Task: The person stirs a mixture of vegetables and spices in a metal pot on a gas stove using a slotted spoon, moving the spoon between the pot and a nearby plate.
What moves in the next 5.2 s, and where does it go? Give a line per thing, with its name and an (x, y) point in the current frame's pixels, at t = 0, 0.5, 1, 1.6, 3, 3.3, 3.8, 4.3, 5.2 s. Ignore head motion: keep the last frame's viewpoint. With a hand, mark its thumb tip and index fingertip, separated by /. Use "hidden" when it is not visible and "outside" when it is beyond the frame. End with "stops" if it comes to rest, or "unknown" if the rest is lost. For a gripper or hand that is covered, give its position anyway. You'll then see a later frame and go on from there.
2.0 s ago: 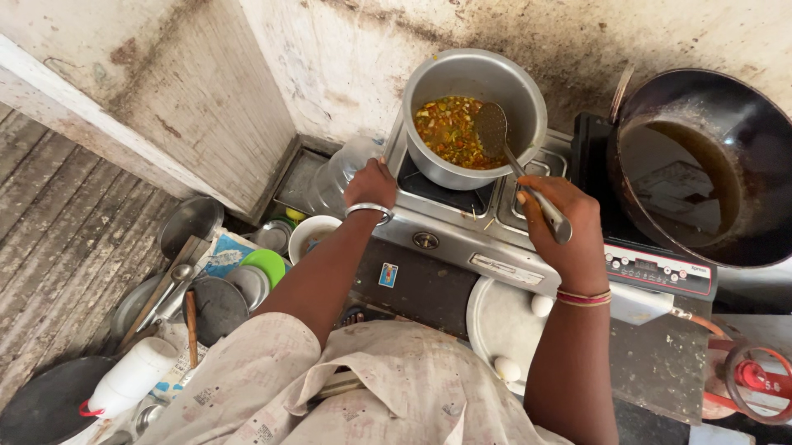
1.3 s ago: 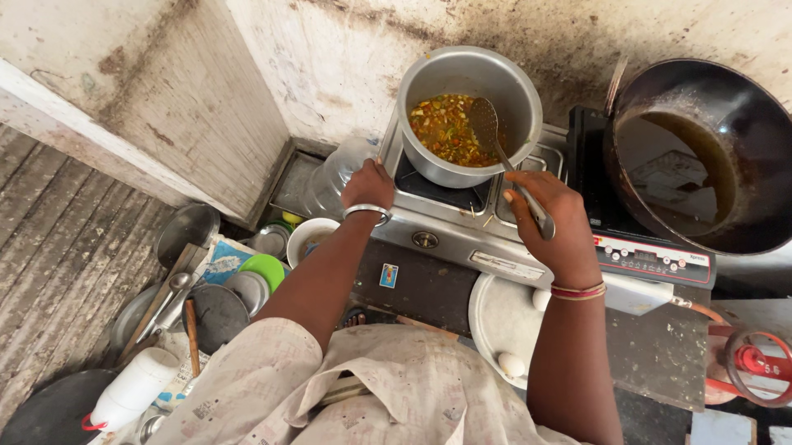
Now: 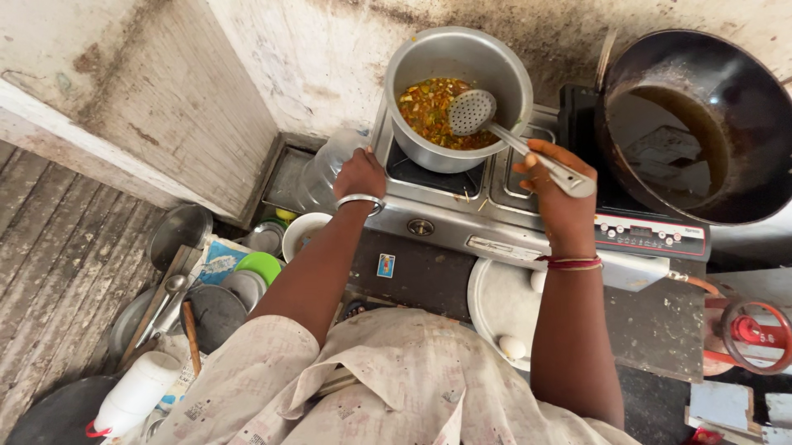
metal slotted spoon: (507, 137) (504, 139) (502, 135) (488, 131) (454, 135) (500, 140) (503, 132) (500, 145) (493, 148)
right hand: (529, 158)/(529, 144) (569, 147)/(539, 142) (594, 141)/(554, 138) (537, 150)/(531, 136) (486, 182)/(468, 173) (540, 182)/(522, 168) (541, 177)/(521, 164) (537, 184)/(521, 168) (521, 177)/(516, 161)

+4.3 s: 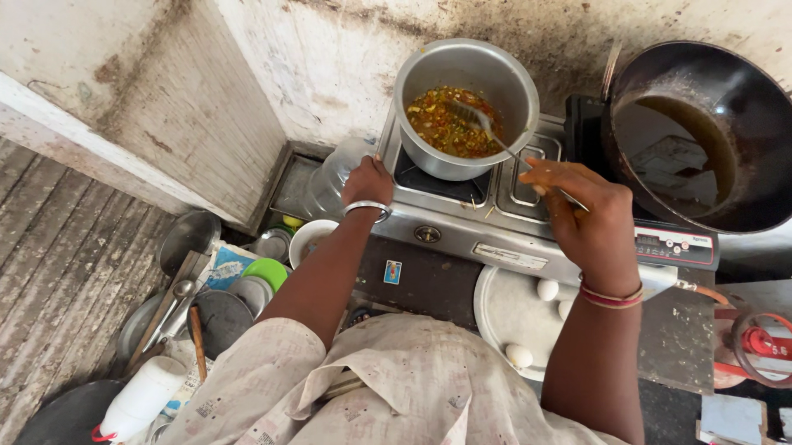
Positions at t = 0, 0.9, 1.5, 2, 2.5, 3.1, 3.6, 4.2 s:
right hand: (544, 190)/(529, 174) (528, 183)/(524, 167) (532, 182)/(525, 165) (535, 186)/(526, 166) (533, 183)/(524, 164) (530, 180)/(522, 162) (531, 182)/(520, 163) (524, 175)/(520, 165)

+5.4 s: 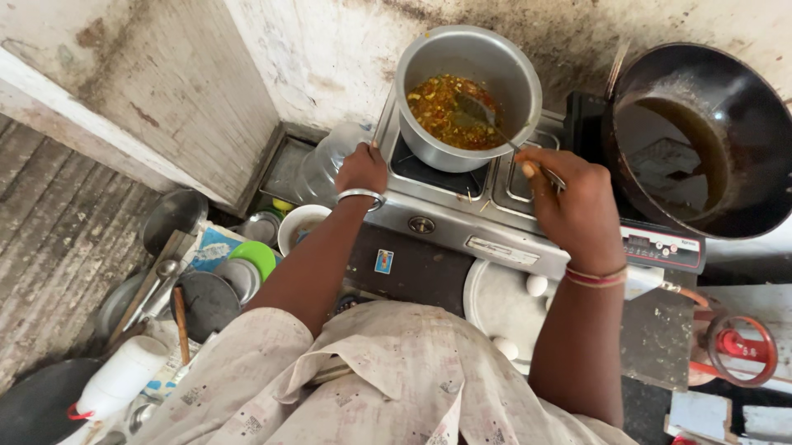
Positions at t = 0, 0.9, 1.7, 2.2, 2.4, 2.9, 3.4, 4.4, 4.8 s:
metal slotted spoon: (507, 141) (496, 139) (515, 131) (483, 120) (448, 127) (486, 116) (500, 93) (482, 76) (486, 62)
right hand: (523, 168)/(518, 154) (519, 168)/(513, 155) (541, 169)/(536, 162) (487, 146)/(480, 135) (475, 158)/(458, 151) (516, 147)/(499, 137) (518, 109)/(504, 94) (474, 2)/(477, 16) (478, 47)/(481, 44)

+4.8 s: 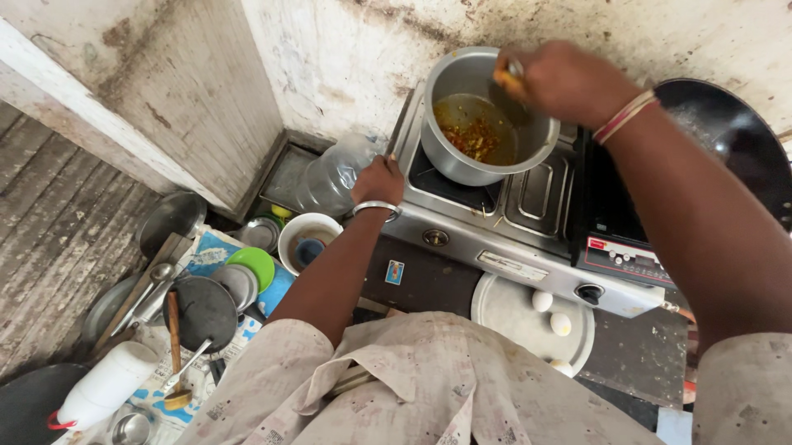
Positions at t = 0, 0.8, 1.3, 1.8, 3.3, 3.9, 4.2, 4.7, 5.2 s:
metal slotted spoon: (511, 89) (529, 125) (528, 134) (537, 117) (542, 127) (518, 121) (531, 128) (517, 127) (542, 146)
right hand: (505, 75)/(507, 72) (541, 115)/(541, 108) (558, 151)/(547, 140) (561, 111)/(545, 114) (588, 136)/(562, 126) (556, 120)/(532, 138) (556, 120)/(543, 120) (552, 129)/(543, 124) (580, 153)/(557, 142)

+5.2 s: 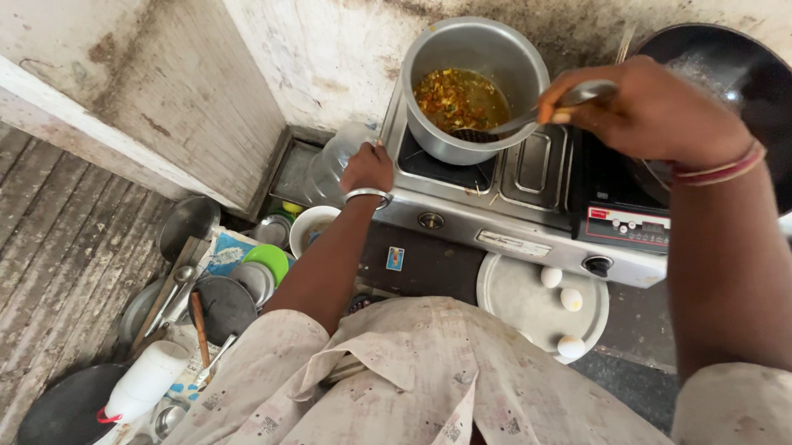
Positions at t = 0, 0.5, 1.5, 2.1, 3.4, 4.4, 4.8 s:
metal slotted spoon: (526, 119) (538, 125) (507, 125) (493, 114) (458, 117) (506, 96) (459, 137)
right hand: (566, 122)/(541, 113) (590, 135)/(559, 124) (549, 163)/(536, 151) (506, 147)/(495, 136) (487, 156)/(465, 148) (527, 132)/(517, 123) (513, 185)/(483, 180)

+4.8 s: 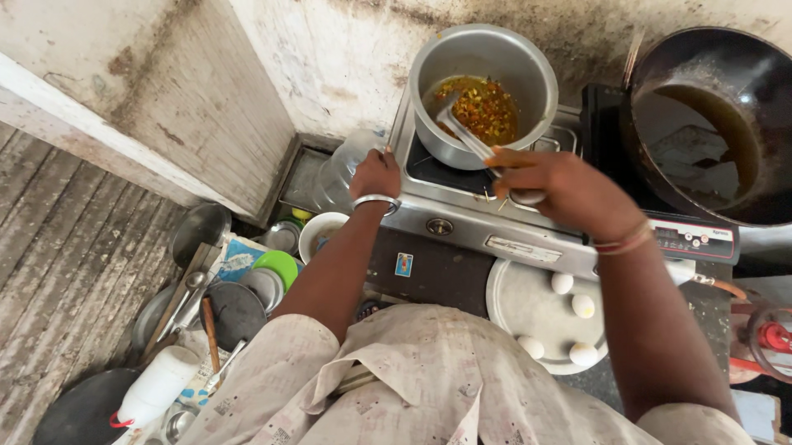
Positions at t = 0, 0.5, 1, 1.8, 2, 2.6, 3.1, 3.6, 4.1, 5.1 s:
metal slotted spoon: (473, 143) (518, 135) (544, 124) (518, 135) (508, 133) (528, 135) (528, 128) (519, 139) stops
right hand: (526, 191)/(496, 186) (563, 156)/(557, 148) (584, 146)/(581, 143) (551, 169)/(544, 159) (537, 166)/(528, 149) (548, 165)/(546, 160) (557, 165)/(552, 158) (542, 166)/(541, 162) (541, 166)/(539, 161) (537, 166)/(535, 163)

